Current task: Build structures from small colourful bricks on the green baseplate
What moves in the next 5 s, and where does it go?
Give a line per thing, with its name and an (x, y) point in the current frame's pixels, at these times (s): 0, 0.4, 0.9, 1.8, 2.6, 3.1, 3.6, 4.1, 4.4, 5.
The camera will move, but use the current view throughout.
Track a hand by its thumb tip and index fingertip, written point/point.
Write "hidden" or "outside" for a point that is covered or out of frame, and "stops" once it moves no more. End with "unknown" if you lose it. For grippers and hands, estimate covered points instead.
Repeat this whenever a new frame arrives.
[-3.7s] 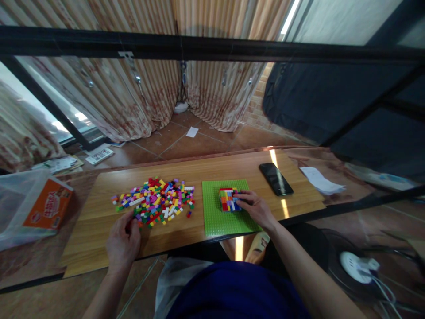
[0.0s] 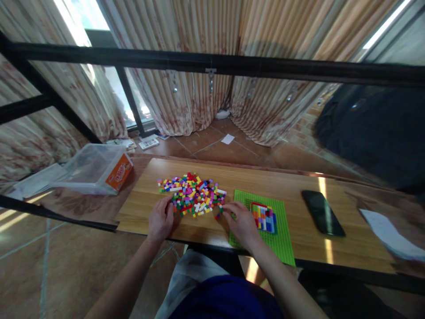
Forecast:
left hand: (173, 205)/(174, 198) (173, 205)/(174, 199) (174, 205)/(174, 199) (206, 202)/(210, 199) (213, 204)/(214, 202) (213, 207)/(213, 206) (203, 205)/(202, 201) (209, 209)/(206, 204) (209, 212)/(207, 206) (203, 210)/(202, 204)
right hand: (226, 212)/(220, 209) (205, 202)/(206, 200) (210, 203)/(208, 205) (216, 206)/(213, 199) (214, 200)/(211, 201) (210, 205)/(208, 206) (210, 199)/(206, 200) (206, 206)/(203, 204) (208, 207)/(206, 208) (210, 198)/(207, 199)

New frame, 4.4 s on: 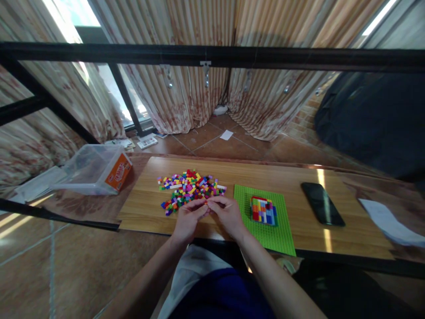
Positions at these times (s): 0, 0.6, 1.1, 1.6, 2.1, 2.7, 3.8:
small orange brick: (207, 203) (203, 204) (205, 203) (221, 204) (271, 205) stops
left hand: (209, 207)/(207, 202) (203, 206)/(203, 200) (204, 205)/(204, 201) (215, 207)/(215, 204) (217, 209)/(218, 207) stops
right hand: (208, 203)/(206, 203) (209, 194)/(206, 195) (210, 200)/(203, 199) (224, 207)/(220, 206) (274, 206)/(269, 205) (269, 204)/(264, 207) (269, 201)/(266, 199)

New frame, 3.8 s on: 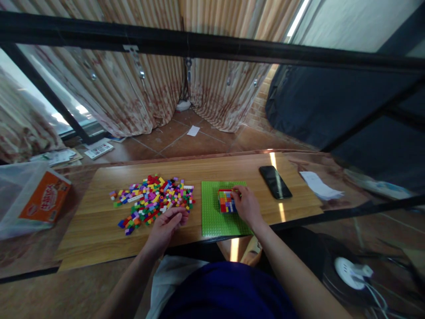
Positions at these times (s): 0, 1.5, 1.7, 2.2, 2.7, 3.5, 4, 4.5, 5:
left hand: (184, 215)/(185, 211) (156, 222)/(135, 211) (160, 219)/(140, 207) (168, 210)/(153, 196) (173, 226)/(154, 202) (170, 219)/(153, 203) (169, 219)/(153, 203) (169, 218)/(153, 203) (162, 219)/(151, 205)
right hand: (234, 192)/(232, 190) (190, 218)/(189, 220) (185, 215)/(186, 219) (187, 210)/(182, 212) (189, 205)/(186, 200) (182, 207)/(178, 206) (182, 207)/(180, 204) (186, 196)/(184, 191) (177, 201)/(175, 200)

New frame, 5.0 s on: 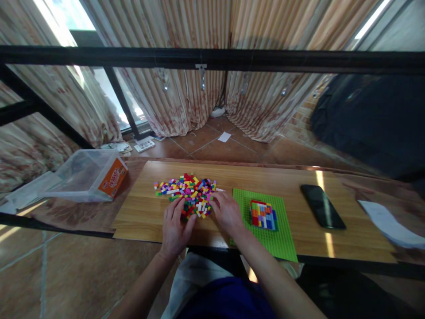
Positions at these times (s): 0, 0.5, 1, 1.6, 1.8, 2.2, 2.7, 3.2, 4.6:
green baseplate with brick structure: (262, 222) (262, 222) (262, 222) (262, 222) (262, 222) (262, 222) (262, 222) (262, 222) (262, 209)
left hand: (195, 215)/(187, 200) (208, 219)/(208, 215) (204, 208)/(204, 206) (198, 205)/(199, 201) (194, 206)/(195, 201) (194, 205)/(195, 200) (186, 205)/(186, 199) (187, 207)/(187, 202) (177, 210)/(179, 204)
right hand: (209, 202)/(207, 199) (209, 219)/(206, 220) (255, 225)/(251, 224) (271, 211)/(264, 211) (268, 211)/(262, 213) (269, 211)/(262, 211) (269, 205)/(272, 212) (267, 206)/(272, 215) (254, 203)/(274, 197)

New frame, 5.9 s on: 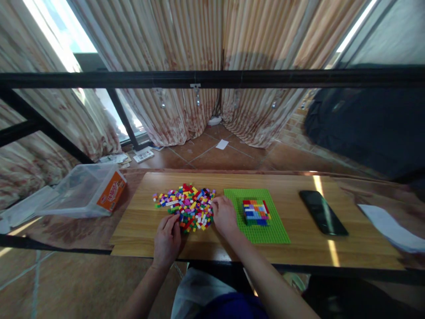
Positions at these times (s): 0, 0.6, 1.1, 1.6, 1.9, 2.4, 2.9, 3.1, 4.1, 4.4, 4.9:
long white brick: (212, 201) (256, 232) (269, 223) (267, 219) (267, 218) stops
long white brick: (172, 203) (172, 203) (172, 203) (172, 203) (172, 203) (172, 203) (172, 203) (172, 203) (170, 203) (170, 204) (217, 224)
left hand: (178, 222)/(180, 216) (179, 222)/(180, 215) (180, 222)/(180, 215) (180, 221)/(180, 215) (180, 221)/(180, 215) (180, 222)/(179, 215) (180, 221)/(180, 214) (180, 221)/(180, 215) (166, 206)/(170, 202) (167, 204)/(169, 203) (213, 227)/(212, 227)
right hand: (214, 203)/(210, 205) (257, 231)/(253, 227) (272, 224)/(267, 223) (270, 218)/(267, 218) (272, 216)/(270, 217) (269, 215)/(268, 218) (267, 215)/(267, 217) (267, 216)/(267, 218) (291, 231)/(290, 232) (291, 230)/(289, 231) (281, 231)/(277, 226)

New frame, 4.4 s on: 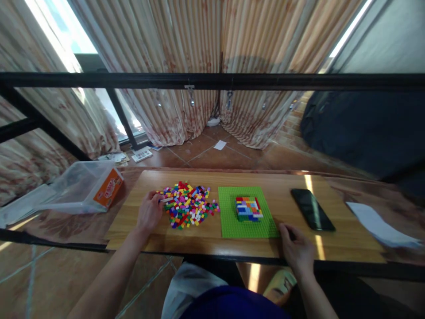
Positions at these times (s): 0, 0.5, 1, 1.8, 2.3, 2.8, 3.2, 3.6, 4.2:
long white brick: (166, 200) (210, 219) (241, 236) (256, 228) (261, 218) (256, 216) stops
left hand: (163, 201)/(165, 200) (206, 221)/(206, 222) (238, 235)/(236, 241) (230, 229)/(233, 225) (235, 233)/(241, 221) (243, 227)/(248, 216) (253, 220)/(253, 220) stops
right hand: (282, 226)/(281, 228) (271, 226)/(268, 222) (248, 239)/(240, 233) (264, 232)/(260, 231) (269, 221)/(265, 220) (263, 219)/(259, 218) (264, 219)/(261, 218) (263, 215)/(262, 215) (261, 214)/(260, 215)

